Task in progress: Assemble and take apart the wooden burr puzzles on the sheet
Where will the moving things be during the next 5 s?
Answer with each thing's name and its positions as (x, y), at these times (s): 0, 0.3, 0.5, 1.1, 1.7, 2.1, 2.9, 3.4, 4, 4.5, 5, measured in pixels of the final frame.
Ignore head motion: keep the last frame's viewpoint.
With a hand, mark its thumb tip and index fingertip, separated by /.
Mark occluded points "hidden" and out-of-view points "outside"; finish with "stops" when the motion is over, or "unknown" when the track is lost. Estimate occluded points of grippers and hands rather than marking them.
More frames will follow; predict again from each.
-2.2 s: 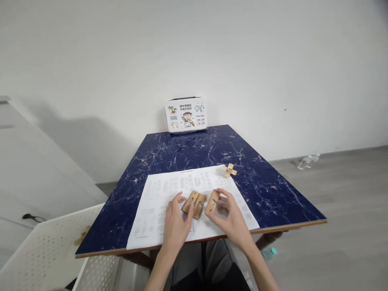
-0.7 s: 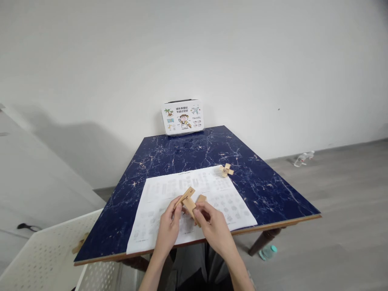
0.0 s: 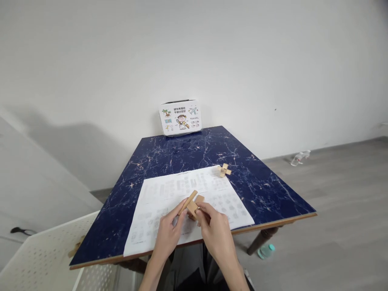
brown wooden cross burr puzzle: (190, 205) (187, 204) (188, 204) (191, 206) (189, 205) (191, 204) (190, 204) (190, 204) (189, 204) (183, 203) (180, 206)
left hand: (186, 212)/(187, 199) (181, 208)/(182, 199) (183, 210)/(184, 199) (186, 213)/(186, 199) (185, 212)/(184, 199) (186, 212)/(186, 199) (185, 214)/(186, 198) (187, 215)/(189, 201) (185, 214)/(188, 201) (178, 209)/(178, 196) (176, 209)/(179, 207)
right hand: (199, 210)/(193, 208) (195, 212)/(191, 212) (197, 211)/(195, 222) (200, 210)/(196, 222) (199, 210)/(194, 220) (199, 210)/(197, 223) (192, 211)/(189, 221) (194, 210)/(191, 220) (193, 210)/(188, 215) (194, 217)/(200, 194) (197, 221)/(202, 189)

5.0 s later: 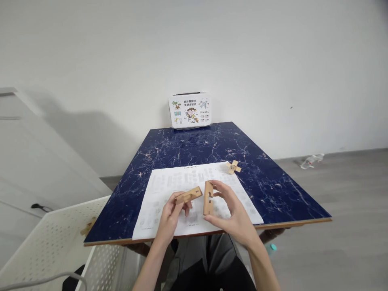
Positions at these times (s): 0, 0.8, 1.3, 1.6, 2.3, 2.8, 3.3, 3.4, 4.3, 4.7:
brown wooden cross burr puzzle: (189, 196) (180, 200) (178, 200) (179, 201) (178, 201) (179, 202) (186, 210) (187, 209) (186, 211) (196, 204)
notched brown wooden puzzle piece: (208, 199) (192, 199) (190, 201) (192, 204) (190, 204) (191, 207) (185, 211) (185, 211) (184, 211) (193, 205)
left hand: (185, 200)/(187, 197) (178, 198)/(182, 199) (177, 199)/(181, 198) (179, 200)/(183, 198) (178, 199)/(181, 199) (178, 200)/(182, 200) (182, 203)/(186, 202) (182, 203)/(187, 200) (174, 197)/(188, 197) (171, 194)/(188, 196)
right hand: (206, 213)/(212, 182) (188, 217)/(197, 182) (187, 219)/(196, 184) (190, 221)/(197, 185) (189, 221)/(197, 186) (190, 225)/(196, 189) (187, 228)/(188, 191) (186, 226)/(188, 191) (186, 225)/(189, 191) (193, 218)/(201, 187)

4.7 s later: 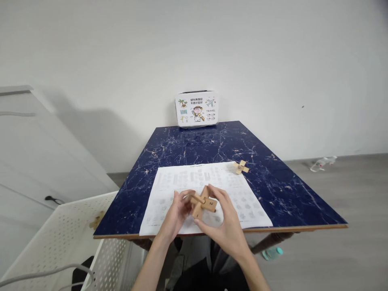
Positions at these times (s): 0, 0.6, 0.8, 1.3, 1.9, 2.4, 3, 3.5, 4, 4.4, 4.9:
brown wooden cross burr puzzle: (203, 203) (253, 181) stops
small pale wooden burr puzzle: (241, 167) (241, 167) (241, 167) (241, 167) (241, 167) (241, 167) (241, 167) (241, 167) (241, 167) (239, 168) (231, 164)
left hand: (178, 191)/(195, 194) (189, 195)/(196, 196) (189, 196)/(196, 197) (172, 200)/(173, 201) (157, 175)/(157, 174) (162, 173)/(160, 168) stops
right hand: (201, 216)/(208, 186) (243, 184)/(262, 174) (248, 187)/(269, 176) (225, 203)/(222, 204) (225, 203)/(222, 204) (225, 204)/(222, 206) (225, 205)/(222, 206) (225, 205)/(222, 207) (219, 194)/(220, 190) (222, 174)/(236, 164) (221, 171)/(228, 163)

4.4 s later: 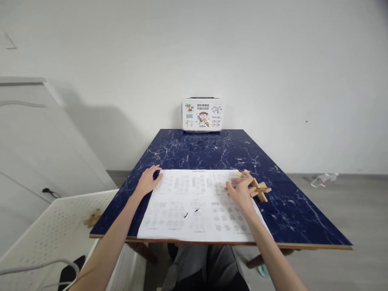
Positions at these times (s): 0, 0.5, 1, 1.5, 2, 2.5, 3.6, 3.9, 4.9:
small pale wooden burr puzzle: (244, 176) (236, 172) (199, 177) (197, 181) (197, 179) (197, 180) (199, 183) (196, 180) (197, 185)
left hand: (162, 174)/(162, 170) (162, 174)/(162, 170) (161, 175)/(162, 171) (190, 190)/(189, 172) (202, 187)/(199, 173) (201, 186)/(200, 176) (198, 179)/(200, 175) (194, 173)/(197, 175) (198, 180)/(199, 176)
right hand: (226, 181)/(241, 173) (225, 178)/(232, 171) (206, 174)/(205, 180) (204, 177)/(204, 185) (202, 178)/(202, 180) (202, 180)/(202, 182) (195, 191)/(196, 175) (197, 188)/(197, 175) (195, 191)/(196, 175)

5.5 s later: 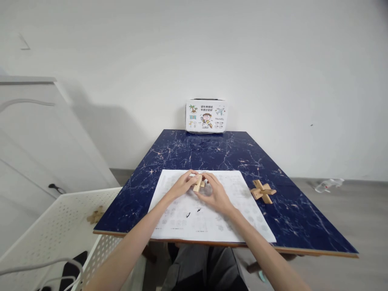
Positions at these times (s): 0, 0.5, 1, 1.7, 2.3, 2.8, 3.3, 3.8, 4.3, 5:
small pale wooden burr puzzle: (199, 183) (195, 175) (199, 180) (200, 180) (201, 182) (196, 183) (195, 182) (171, 172) (169, 172) (166, 171)
left hand: (198, 176)/(199, 176) (197, 179)/(193, 168) (203, 191)/(201, 174) (200, 186)/(198, 170) (201, 191)/(201, 174) (202, 191)/(199, 173) (201, 188)/(198, 174) (176, 172)/(172, 167) (179, 170)/(175, 164) (184, 176)/(185, 179)
right hand: (198, 191)/(199, 175) (201, 189)/(204, 176) (204, 182)/(204, 177) (218, 174)/(217, 179) (211, 181)/(209, 176) (207, 188)/(200, 175) (206, 188)/(201, 174) (208, 187)/(204, 177) (212, 181)/(214, 171) (244, 176)/(257, 172)

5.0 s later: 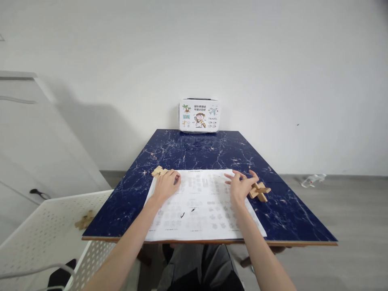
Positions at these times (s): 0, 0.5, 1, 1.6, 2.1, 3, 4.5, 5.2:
brown wooden cross burr puzzle: (259, 192) (260, 190) (247, 180) (203, 182) (196, 180) (192, 183) (192, 180) (189, 178)
left hand: (178, 177)/(179, 180) (177, 178)/(179, 181) (178, 179)/(179, 181) (196, 192)/(195, 181) (195, 183)/(194, 185) (188, 175)/(193, 174) (197, 189)/(193, 173) (195, 187)/(191, 169)
right hand: (237, 175)/(248, 170) (239, 175)/(249, 175) (230, 170)/(235, 178) (210, 177)/(219, 191) (201, 180)/(200, 183) (200, 181)/(199, 181) (201, 180)/(199, 181) (199, 183)/(199, 184)

